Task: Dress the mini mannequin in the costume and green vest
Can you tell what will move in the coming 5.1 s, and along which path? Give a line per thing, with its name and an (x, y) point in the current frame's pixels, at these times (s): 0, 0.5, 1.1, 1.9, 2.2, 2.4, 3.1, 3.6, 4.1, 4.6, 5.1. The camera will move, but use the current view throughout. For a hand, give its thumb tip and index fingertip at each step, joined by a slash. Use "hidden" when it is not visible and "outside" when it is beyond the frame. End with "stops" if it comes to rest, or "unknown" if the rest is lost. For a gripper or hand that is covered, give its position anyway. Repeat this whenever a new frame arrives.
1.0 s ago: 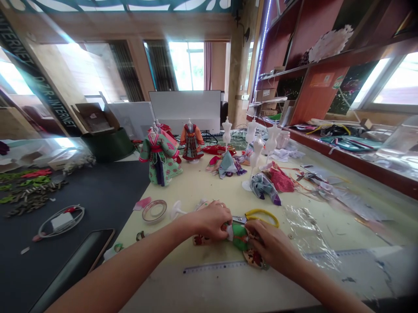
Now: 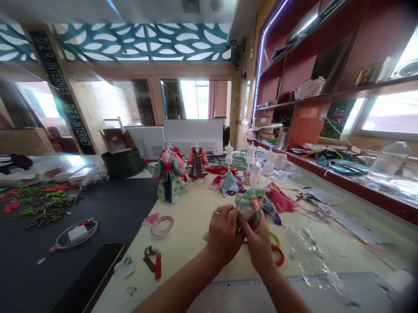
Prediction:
mini mannequin in green vest and floral-sleeved costume: (243, 217) (230, 231) (227, 231) (225, 230) (226, 231) (225, 231) (224, 230) (220, 238) (221, 245) (221, 253) (223, 255)
left hand: (240, 221)/(241, 216) (225, 210)/(226, 207) (220, 217)/(226, 217) (221, 217)/(224, 220) (222, 216)/(217, 215) (225, 214)/(220, 202) (224, 207)/(221, 196) (229, 210)/(229, 205) (225, 213)/(228, 216) (216, 217)/(221, 225) (219, 219)/(219, 215)
right hand: (239, 213)/(245, 204) (231, 212)/(232, 196) (228, 215)/(229, 199) (228, 220)/(225, 208) (229, 222)/(230, 207) (228, 222)/(226, 208) (235, 218)/(245, 194) (230, 194)/(228, 193) (213, 191)/(209, 185) (225, 211)/(225, 213) (222, 216)/(225, 216)

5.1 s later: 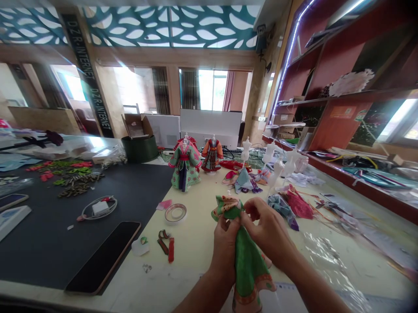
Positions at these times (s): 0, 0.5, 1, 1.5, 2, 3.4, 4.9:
left hand: (240, 215)/(238, 210) (240, 218)/(239, 211) (241, 222)/(241, 221) (241, 223)/(241, 216) (243, 227)/(242, 221) (243, 226)/(237, 220) (242, 228)/(236, 216)
right hand: (243, 213)/(246, 213) (251, 219)/(246, 210) (254, 216)/(251, 217) (251, 218)/(246, 219) (251, 216)/(250, 223) (251, 220)/(253, 227) (248, 225)/(249, 230)

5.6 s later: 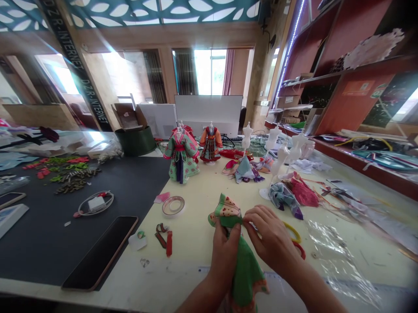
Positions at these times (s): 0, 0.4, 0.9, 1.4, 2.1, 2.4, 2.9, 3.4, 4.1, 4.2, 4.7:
mini mannequin in green vest and floral-sleeved costume: (240, 249) (241, 249) (241, 251) (240, 254) (237, 251) (233, 239) (228, 225) (237, 213) (237, 203) (235, 205) (225, 192)
right hand: (246, 221)/(243, 225) (247, 221)/(244, 225) (251, 227)/(238, 224) (253, 234)/(239, 222) (259, 231)/(249, 226) (247, 243)/(240, 229) (220, 243)/(223, 245) (233, 222)/(232, 207) (234, 215)/(236, 219) (232, 213)/(235, 216) (221, 203)/(226, 204)

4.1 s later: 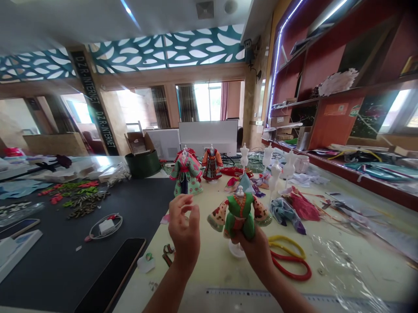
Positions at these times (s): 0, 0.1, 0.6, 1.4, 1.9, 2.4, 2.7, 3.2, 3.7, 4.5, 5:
mini mannequin in green vest and floral-sleeved costume: (240, 219) (238, 221) (227, 208) stops
left hand: (196, 205)/(194, 198) (206, 207)/(203, 197) (232, 190)/(230, 185) (233, 195)/(228, 182) (234, 199)/(230, 183) (223, 195)/(225, 186) (228, 199)/(228, 186) (231, 200)/(229, 185) (227, 189)/(225, 183) (230, 198)/(231, 182) (222, 189)/(222, 186)
right hand: (237, 231)/(240, 235) (235, 229)/(238, 232) (225, 220)/(229, 221) (239, 181)/(237, 176) (236, 183)/(235, 182) (235, 185)/(233, 188) (234, 191)/(232, 189) (234, 196)/(233, 188) (235, 196)/(234, 188) (238, 195)/(236, 184) (240, 187)/(237, 189)

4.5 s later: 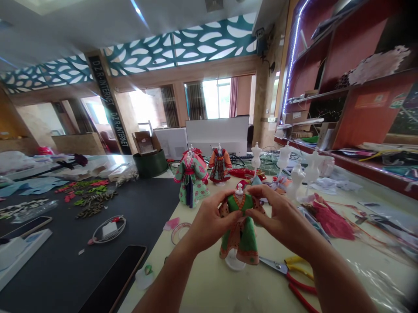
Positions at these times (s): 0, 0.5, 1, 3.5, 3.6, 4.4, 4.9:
left hand: (241, 213)/(242, 193) (231, 202)/(231, 197) (228, 202)/(232, 202) (216, 222)/(209, 213) (216, 220)/(210, 212) (208, 198)/(200, 190) (208, 195)/(198, 183)
right hand: (251, 210)/(248, 195) (253, 200)/(250, 201) (256, 200)/(255, 205) outside/(323, 311) (299, 260)/(290, 248) (273, 208)/(280, 199) (272, 196)/(278, 188)

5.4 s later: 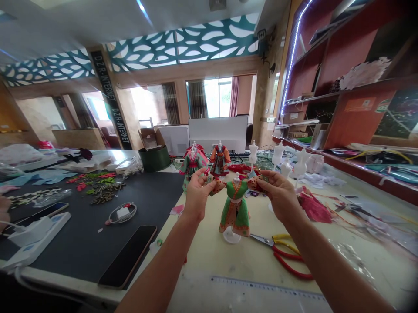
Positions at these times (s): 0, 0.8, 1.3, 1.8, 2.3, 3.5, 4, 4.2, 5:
mini mannequin in green vest and floral-sleeved costume: (235, 208) (235, 208) (235, 208) (236, 207) (236, 208) (224, 193) (229, 193) stops
left hand: (217, 179)/(206, 168) (210, 185)/(205, 178) (216, 194)/(213, 190) (215, 197)/(210, 183) (234, 183)/(233, 175) (225, 166)/(225, 169) (232, 168)/(230, 168) (234, 170)/(232, 171) (169, 225)/(171, 227)
right hand: (257, 179)/(261, 172) (261, 182)/(264, 177) (256, 191)/(255, 189) (264, 194)/(265, 181) (259, 200)/(259, 188) (254, 231)/(252, 230) (255, 231)/(253, 230) (255, 231)/(252, 229) (253, 236)/(252, 231)

